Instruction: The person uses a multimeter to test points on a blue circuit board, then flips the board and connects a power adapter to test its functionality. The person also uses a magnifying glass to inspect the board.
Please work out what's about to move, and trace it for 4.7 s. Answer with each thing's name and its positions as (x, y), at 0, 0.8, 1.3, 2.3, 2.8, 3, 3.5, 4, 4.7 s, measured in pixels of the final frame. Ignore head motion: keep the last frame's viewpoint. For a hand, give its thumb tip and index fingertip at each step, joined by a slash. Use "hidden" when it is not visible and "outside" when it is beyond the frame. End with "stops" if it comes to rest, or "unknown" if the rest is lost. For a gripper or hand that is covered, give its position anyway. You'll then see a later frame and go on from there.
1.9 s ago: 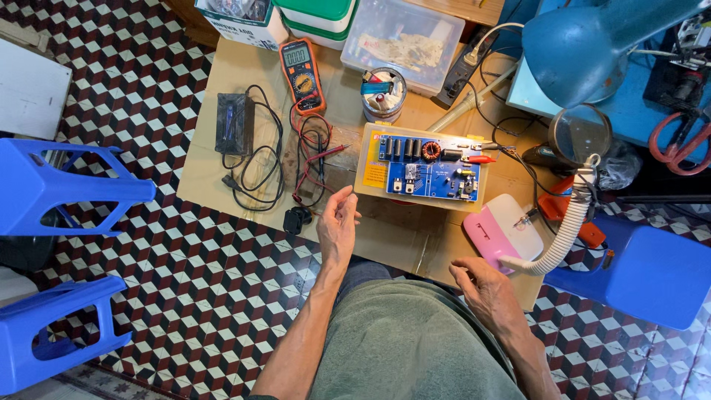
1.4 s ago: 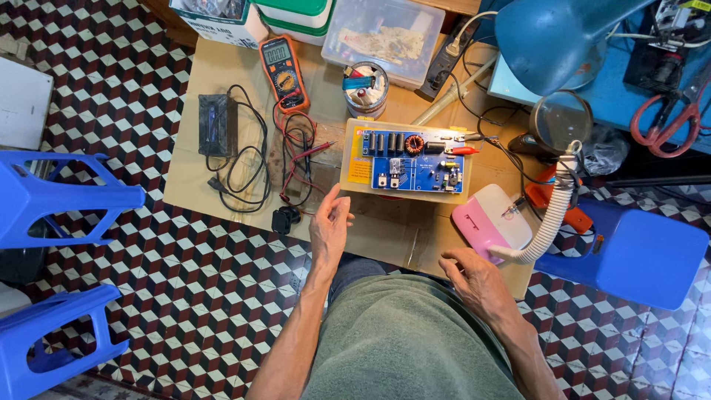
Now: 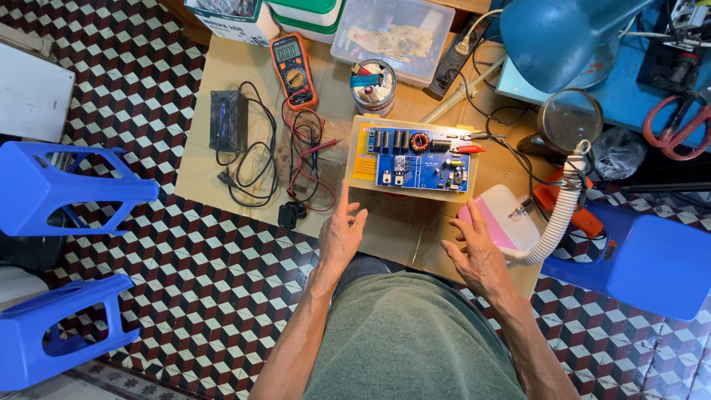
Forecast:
left hand: (365, 214)/(340, 181) (367, 215)/(341, 180) (367, 215)/(341, 179) (367, 216)/(341, 180) (367, 215)/(340, 180) (369, 216)/(344, 182) (295, 214)/(268, 204) (273, 161)/(270, 167) (308, 163)/(299, 151)
right hand: (444, 245)/(452, 223) (443, 245)/(452, 223) (444, 246)/(453, 223) (444, 246)/(453, 224) (443, 246)/(452, 224) (447, 246)/(454, 225) (392, 256)/(389, 237) (319, 233)/(320, 217) (292, 212)/(298, 199)

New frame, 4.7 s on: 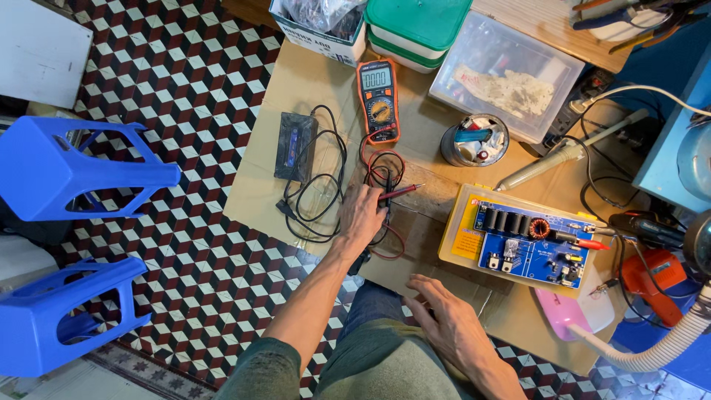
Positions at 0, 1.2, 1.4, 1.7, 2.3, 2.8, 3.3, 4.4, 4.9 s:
red multimeter probe: (398, 192) (381, 283) (319, 328) (337, 303) (387, 152) (381, 119) (370, 105) (569, 368) outside
black multimeter probe: (388, 200) (469, 291) (507, 301) (493, 332) (419, 301) (397, 265) (397, 265) (553, 280) (541, 265)
left hand: (388, 209)/(380, 194) (379, 298)/(391, 281) (317, 329)/(341, 301) (339, 305)/(346, 284) (392, 154)/(385, 147) (386, 127)/(380, 118) (376, 105)/(373, 100) (534, 371)/(550, 346) (541, 379)/(547, 368)
right hand: (410, 305)/(411, 284) (510, 337)/(491, 329) (560, 391)/(545, 363) outside/(542, 399) (435, 329)/(434, 308) (395, 257)/(398, 241) (392, 259)/(393, 237) (620, 343)/(622, 329) (622, 340)/(618, 327)

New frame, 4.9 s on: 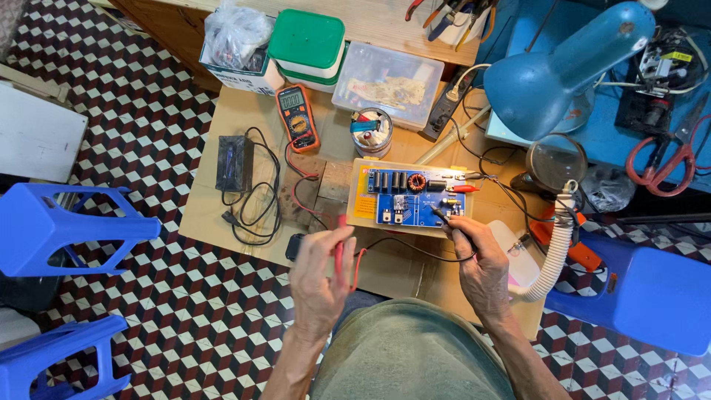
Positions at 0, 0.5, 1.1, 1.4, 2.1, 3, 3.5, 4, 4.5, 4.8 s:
red multimeter probe: (340, 244) (417, 226) (416, 219) (417, 218) (416, 216) (419, 215) (419, 216) (419, 215) (413, 221) (406, 219)
black multimeter probe: (443, 218) (451, 210) (447, 207) (446, 204) (435, 201) (432, 200) (431, 198) (432, 196) (435, 211) (433, 211)
left hand: (353, 246)/(348, 230) (416, 248)/(420, 229) (420, 243)/(421, 222) (421, 241)/(420, 220) (420, 240)/(419, 220) (422, 237)/(421, 220) (423, 241)/(423, 223) (423, 238)/(423, 222) (419, 242)/(417, 225) (409, 240)/(407, 223)
right hand: (457, 234)/(454, 224) (456, 225)/(456, 212) (451, 222)/(450, 208) (451, 220)/(451, 207) (441, 208)/(438, 198) (438, 207)/(440, 196) (435, 207)/(435, 197) (435, 205)/(435, 194) (444, 220)/(444, 210) (442, 220)/(442, 210)

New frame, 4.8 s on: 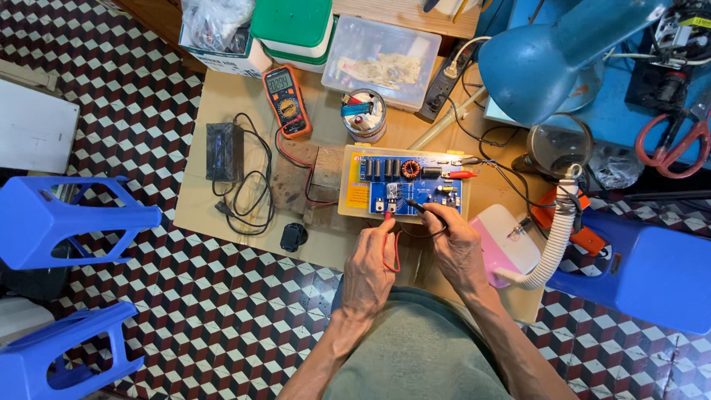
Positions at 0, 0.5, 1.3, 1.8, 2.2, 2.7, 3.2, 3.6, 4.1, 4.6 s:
red multimeter probe: (389, 217) (372, 206) (388, 177) (385, 178) (385, 177) (386, 177) (388, 177) (384, 168) (378, 170) (379, 171)
left hand: (392, 239)/(390, 221) (378, 212)/(378, 196) (399, 176)/(394, 174) (396, 175)/(392, 174) (398, 176)/(393, 175) (399, 175)/(394, 174) (399, 176)/(394, 175) (394, 167)/(387, 167) stops
right hand: (427, 216)/(427, 205) (414, 218)/(416, 209) stops

